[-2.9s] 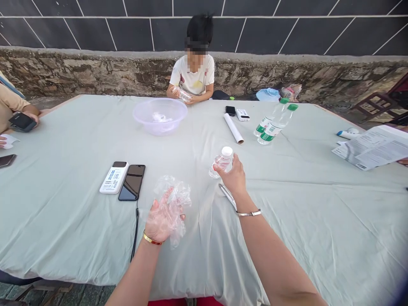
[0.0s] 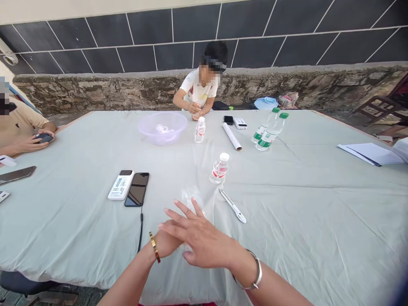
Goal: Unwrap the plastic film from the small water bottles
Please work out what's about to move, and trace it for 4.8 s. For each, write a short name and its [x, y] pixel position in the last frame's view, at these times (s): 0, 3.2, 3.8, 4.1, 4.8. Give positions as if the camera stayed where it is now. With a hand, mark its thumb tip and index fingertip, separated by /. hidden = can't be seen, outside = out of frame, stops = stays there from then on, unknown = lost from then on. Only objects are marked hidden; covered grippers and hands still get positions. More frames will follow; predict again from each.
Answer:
small water bottle with red label: [200, 130] [200, 130] [203, 130] [202, 143] [193, 216]
clear plastic film: [200, 130] [200, 130] [202, 130] [202, 143] [193, 216]
right hand: [189, 248]/[167, 220] [201, 148]/[208, 144] [197, 141]/[203, 140] [197, 155]/[203, 153] [213, 210]/[214, 207]

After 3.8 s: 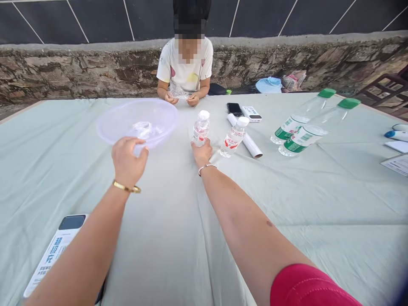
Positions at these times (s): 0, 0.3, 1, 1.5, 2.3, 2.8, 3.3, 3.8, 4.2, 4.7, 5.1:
small water bottle with red label: [201, 130] [203, 159] hidden hidden outside hidden hidden hidden hidden outside hidden
clear plastic film: [201, 130] [203, 159] hidden hidden outside hidden hidden hidden hidden hidden hidden
white utility knife: [254, 261] [254, 261] [254, 261] [250, 265] outside [270, 289] outside stops
left hand: [146, 148]/[144, 144] [167, 221]/[168, 215] outside outside outside/[179, 305] outside outside outside outside outside outside
right hand: [192, 144]/[201, 141] [193, 169]/[202, 164] outside/[235, 303] [272, 299]/[262, 295] unknown

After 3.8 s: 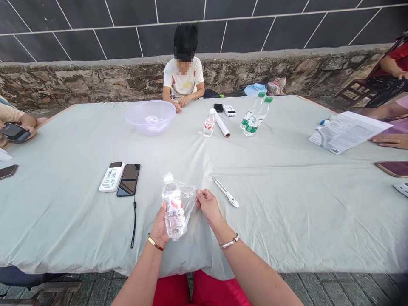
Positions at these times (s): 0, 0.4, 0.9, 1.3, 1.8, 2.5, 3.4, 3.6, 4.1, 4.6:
small water bottle with red label: [173, 207] [168, 204] [158, 201] [153, 208] [153, 208] [163, 211] [178, 200] [177, 192] [182, 194] [178, 196]
clear plastic film: [182, 204] [173, 198] [172, 204] [173, 205] [173, 208] [171, 203] [179, 200] [178, 186] [178, 186] [175, 197]
left hand: [165, 199]/[176, 202] [164, 199]/[167, 196] [149, 195]/[161, 193] [146, 199]/[162, 198] [145, 199]/[163, 198] [152, 199]/[173, 198] [169, 193]/[172, 196] [177, 195]/[169, 192] [162, 190]/[167, 199] [163, 183]/[164, 196]
right hand: [196, 188]/[198, 196] [180, 206]/[186, 214] [189, 208]/[193, 211] [192, 209]/[195, 211] [192, 206]/[196, 211] [175, 210]/[175, 211] [175, 211]/[178, 197] [176, 208]/[186, 190] [179, 201]/[190, 191] [176, 201]/[176, 199]

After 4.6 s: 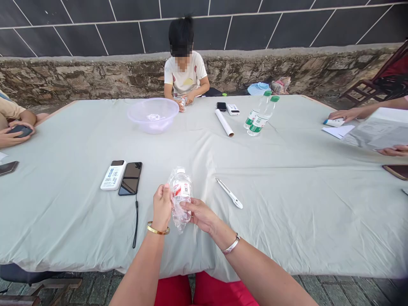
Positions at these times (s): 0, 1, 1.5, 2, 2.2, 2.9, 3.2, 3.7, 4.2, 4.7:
small water bottle with red label: [181, 197] [198, 205] [211, 183] [212, 174] stops
clear plastic film: [178, 197] [156, 186] [154, 182] [172, 190] [175, 200] [172, 225] [169, 225] [187, 218] [174, 198] [178, 203]
left hand: [166, 183]/[167, 196] [143, 187]/[145, 192] [169, 195]/[169, 201] [175, 192]/[174, 198] [172, 191]/[174, 197] [170, 196]/[174, 204] [150, 191]/[150, 200] [168, 225]/[166, 234] [178, 194]/[177, 200] [178, 199]/[181, 206]
right hand: [179, 202]/[179, 200] [199, 208]/[192, 203] [202, 188]/[207, 179] [203, 179]/[212, 171] [203, 178]/[213, 168] [197, 219]/[169, 198] [190, 253]/[177, 252] [212, 220]/[206, 218] [175, 237]/[180, 231] [180, 210]/[175, 198]

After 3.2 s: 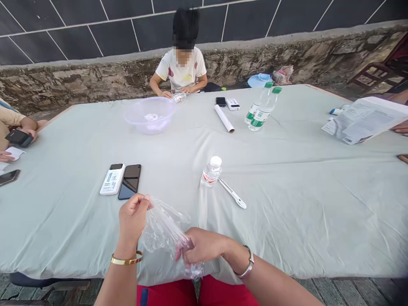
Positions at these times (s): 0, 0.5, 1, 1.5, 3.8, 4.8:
clear plastic film: [168, 231] [187, 224] [173, 202] [175, 209] [154, 118] [151, 118]
left hand: [148, 195]/[148, 204] [167, 231]/[166, 239] [177, 197]/[177, 204] [176, 203]/[180, 210] [145, 112]/[148, 114] [183, 179]/[184, 182]
right hand: [191, 258]/[178, 258] [213, 224]/[207, 221] [176, 241]/[181, 235] [179, 215]/[174, 202] [188, 180]/[184, 168] [187, 180]/[183, 179]

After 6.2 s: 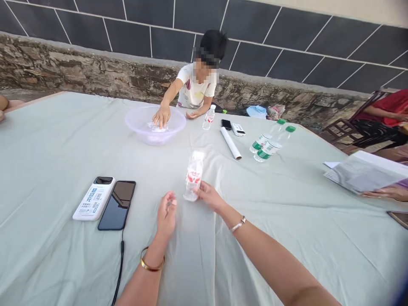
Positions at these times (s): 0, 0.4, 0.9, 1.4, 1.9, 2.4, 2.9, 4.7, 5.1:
small water bottle with red label: [194, 176] [190, 241] [192, 250] [186, 243] [190, 253] [194, 271] [185, 262] hidden [166, 275]
clear plastic film: [194, 176] [190, 240] [192, 250] [186, 241] [190, 251] [194, 268] [192, 260] [174, 264] [192, 285]
white utility knife: [246, 241] [246, 241] [227, 216] outside [227, 226] [236, 238] stops
left hand: [176, 201]/[175, 194] [179, 222]/[186, 220] [180, 226]/[186, 228] [176, 220]/[180, 225] [178, 230]/[183, 230] [183, 244]/[174, 233] [174, 241]/[168, 232] unknown
right hand: [192, 186]/[190, 184] [215, 237]/[215, 224] [230, 221]/[229, 222] [235, 296]/[226, 291] [227, 230]/[225, 222] [196, 246]/[197, 254] [200, 239]/[201, 247] [196, 243]/[201, 253] [225, 234]/[224, 228]

